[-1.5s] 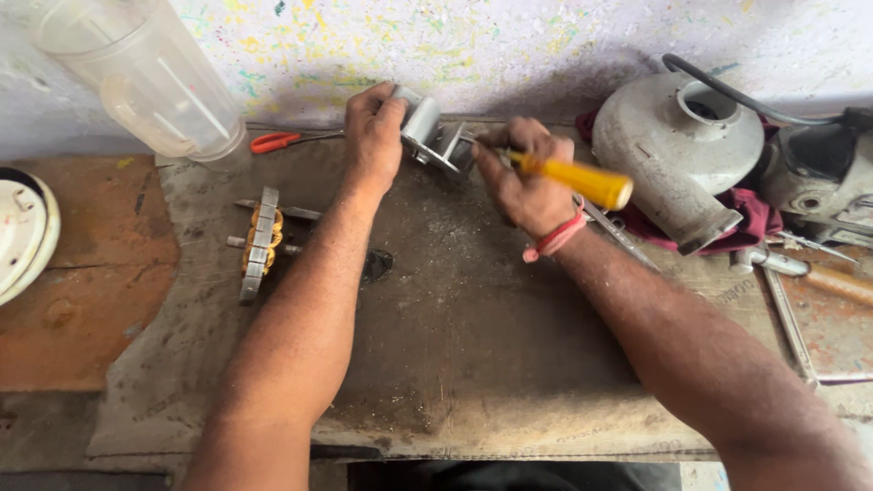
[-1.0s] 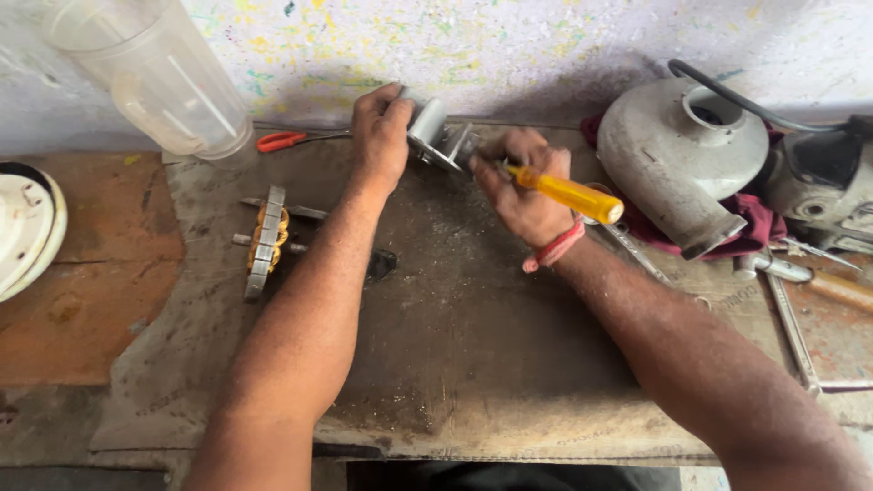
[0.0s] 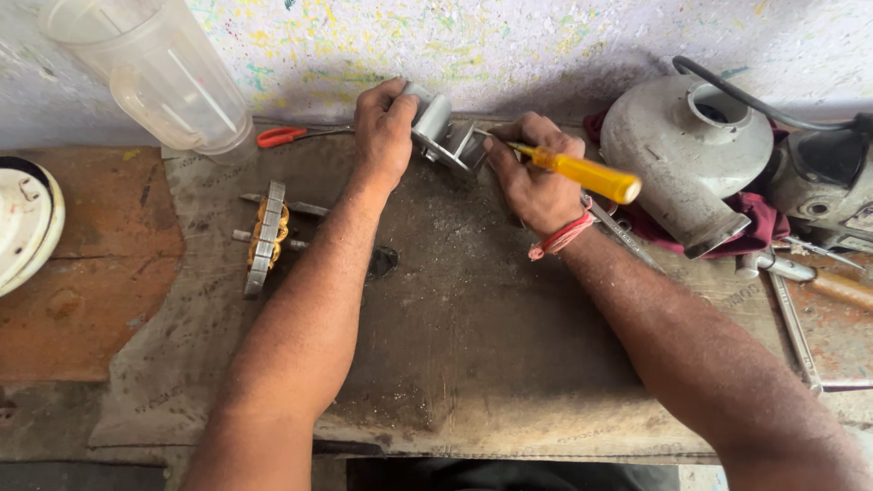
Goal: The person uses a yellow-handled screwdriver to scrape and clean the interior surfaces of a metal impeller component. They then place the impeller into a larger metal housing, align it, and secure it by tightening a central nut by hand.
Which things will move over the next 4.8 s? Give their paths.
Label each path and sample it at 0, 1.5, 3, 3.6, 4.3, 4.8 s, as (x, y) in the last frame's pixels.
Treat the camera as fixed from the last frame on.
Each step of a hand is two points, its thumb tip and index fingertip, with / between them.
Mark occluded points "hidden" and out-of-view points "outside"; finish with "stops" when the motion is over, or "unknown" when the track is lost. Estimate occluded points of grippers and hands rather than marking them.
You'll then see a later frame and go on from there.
finned metal impeller: (445, 131) (437, 148) (450, 157) stops
yellow-handled screwdriver: (559, 162) (594, 149) (550, 182) (538, 195) (536, 203) (513, 222)
left hand: (411, 98)/(419, 109) (427, 120)/(430, 86) (434, 113)/(445, 108) stops
right hand: (490, 139)/(498, 138) (519, 139)/(512, 135) (485, 189)/(496, 189) (494, 199)/(497, 192) (497, 202)/(496, 194) (499, 214)/(509, 199)

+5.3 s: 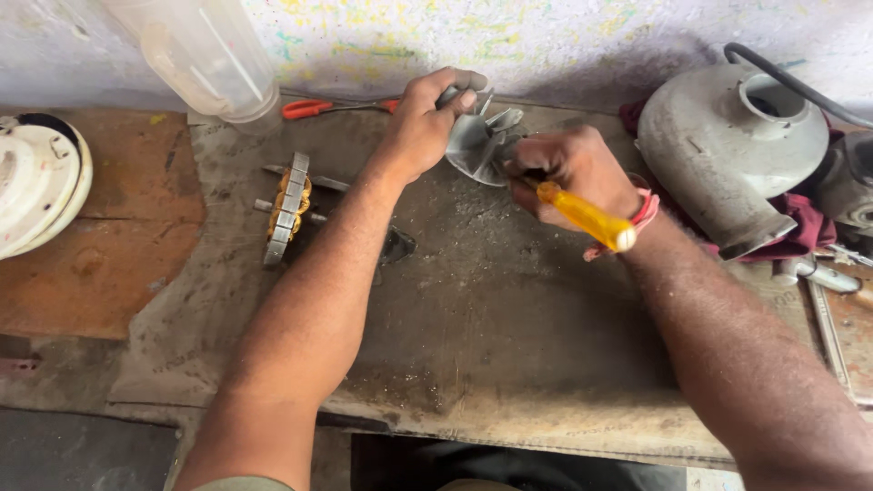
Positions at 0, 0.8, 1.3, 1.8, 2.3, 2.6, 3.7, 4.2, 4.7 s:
finned metal impeller: (483, 139) (490, 134) (395, 113) (402, 107) (385, 73) (364, 58) (537, 85) (525, 155) (524, 164)
yellow-handled screwdriver: (562, 202) (660, 109) (510, 173) (558, 118) stops
grey metal blower housing: (733, 145) (733, 145) (733, 145) (658, 146) (641, 96) (549, 172) (524, 200) stops
left hand: (473, 94)/(483, 83) (503, 140)/(529, 88) (410, 87)/(365, 37) (421, 86)/(379, 34) (407, 46)/outside (391, 23)/outside (476, 89)/(469, 77) (523, 161)/(505, 117) (525, 170)/(513, 135)
right hand: (519, 185)/(535, 180) (584, 110)/(617, 132) (513, 166)/(544, 121) (650, 222)/(682, 124) (689, 194)/(719, 102) (640, 246)/(600, 203) (607, 77)/(614, 58) (576, 123)/(574, 117) (580, 127)/(573, 134)

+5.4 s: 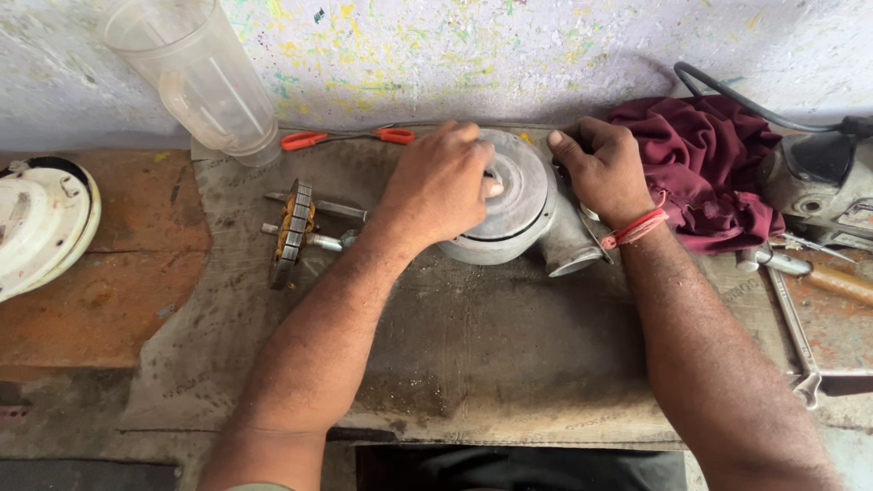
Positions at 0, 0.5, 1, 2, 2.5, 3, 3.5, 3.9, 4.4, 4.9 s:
left hand: (498, 192)/(478, 171) (496, 192)/(474, 173) (485, 197)/(494, 181) (492, 201)/(477, 176) (481, 198)/(497, 176) (506, 188)/(488, 163) (501, 192)/(481, 165) (501, 193)/(479, 173) (503, 193)/(479, 171) (503, 178)/(489, 160)

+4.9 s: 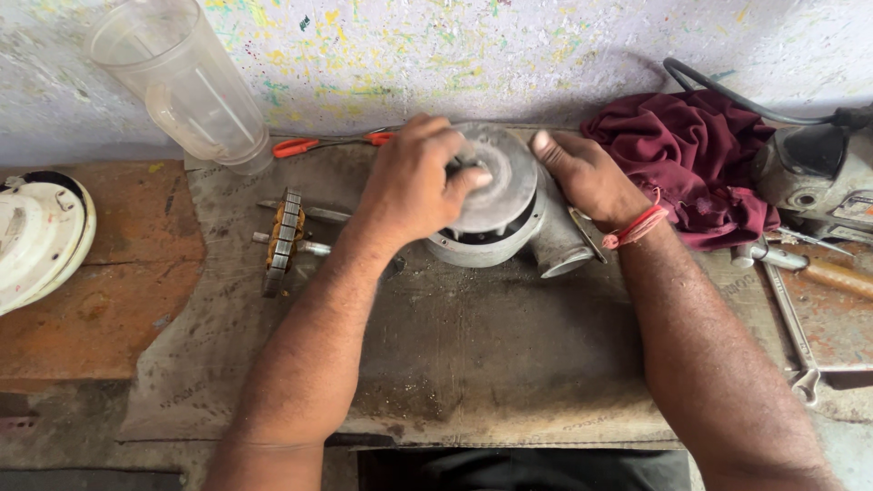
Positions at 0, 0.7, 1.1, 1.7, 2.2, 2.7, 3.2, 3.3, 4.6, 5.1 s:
finned metal impeller: (482, 176) (407, 88) (445, 138) (413, 138) (400, 139) (382, 141) stops
grey metal blower housing: (496, 214) (547, 141) (597, 131) (572, 127) (483, 130) (540, 111) (448, 142) (443, 162) (485, 198) (489, 198)
small brown sandpaper strip: hidden (503, 215) (503, 215) (503, 215) (503, 215) (503, 215) (503, 215) (512, 211) hidden (474, 162)
left hand: (487, 180)/(473, 162) (369, 82)/(373, 88) (443, 134)/(429, 124) (416, 113)/(392, 99) (393, 145)/(406, 74) (458, 176)/(447, 64) (402, 124)/(404, 103) (414, 133)/(411, 108) (461, 119)/(468, 153) (468, 127)/(485, 143)
right hand: (535, 137)/(528, 145) (592, 148)/(613, 80) (643, 131)/(662, 64) (624, 137)/(649, 54) (493, 194)/(523, 143) (586, 149)/(644, 80) (532, 165)/(540, 158) (510, 212)/(535, 193) (486, 229)/(467, 222) (512, 188)/(504, 153)

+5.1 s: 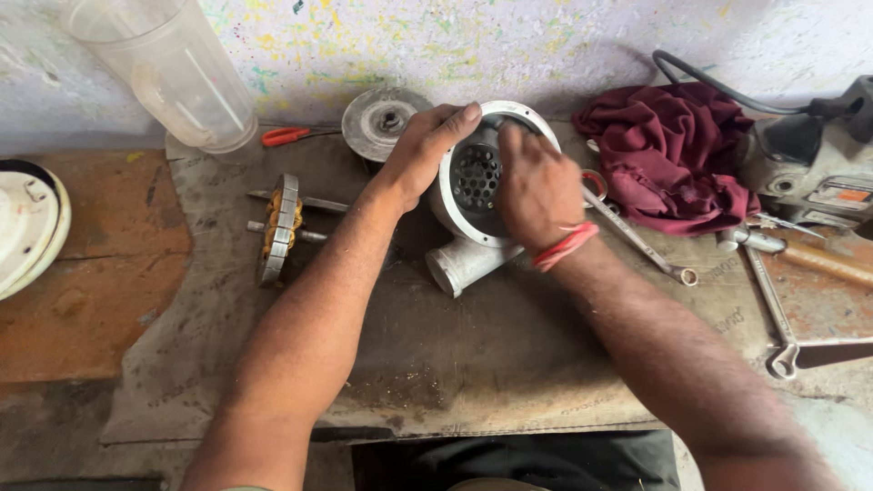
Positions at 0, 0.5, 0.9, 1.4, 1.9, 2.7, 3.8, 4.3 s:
grey metal blower housing: (494, 180) (507, 183) stops
left hand: (472, 110)/(483, 129) (484, 127)/(494, 114) (486, 126)/(493, 112) (491, 131)/(499, 119) (489, 135)/(500, 119) (493, 137)/(504, 116) (487, 135)/(502, 117) (486, 134)/(501, 117)
right hand: (511, 172)/(502, 138) (488, 171)/(486, 148) (526, 221)/(500, 216) (499, 218)/(479, 212) (491, 179)/(483, 169) (497, 199)/(473, 174) (532, 185)/(503, 160) (532, 229)/(509, 232)

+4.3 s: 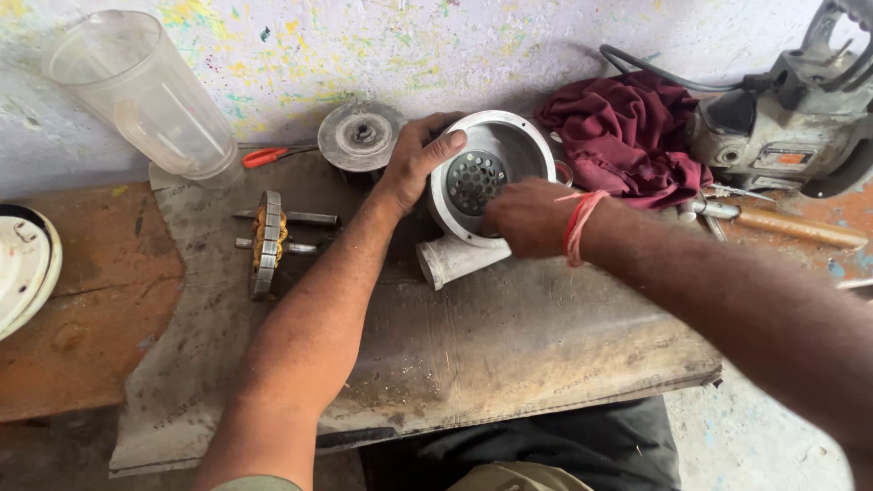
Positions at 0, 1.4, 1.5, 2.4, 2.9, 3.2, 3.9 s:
grey metal blower housing: (488, 184) (491, 187) (490, 188) (497, 180) (507, 182) (498, 182) (478, 171)
left hand: (462, 139)/(475, 124) (462, 141)/(475, 128) (462, 139)/(475, 129) (558, 192)/(517, 109) (551, 202)/(523, 124) (546, 204)/(520, 119) (522, 184)/(492, 112)
right hand: (515, 224)/(494, 231) (514, 237)/(493, 236) (528, 220)/(502, 218) (527, 216)/(533, 201) (501, 236)/(493, 217) (504, 245)/(505, 236) (474, 252)/(462, 249)

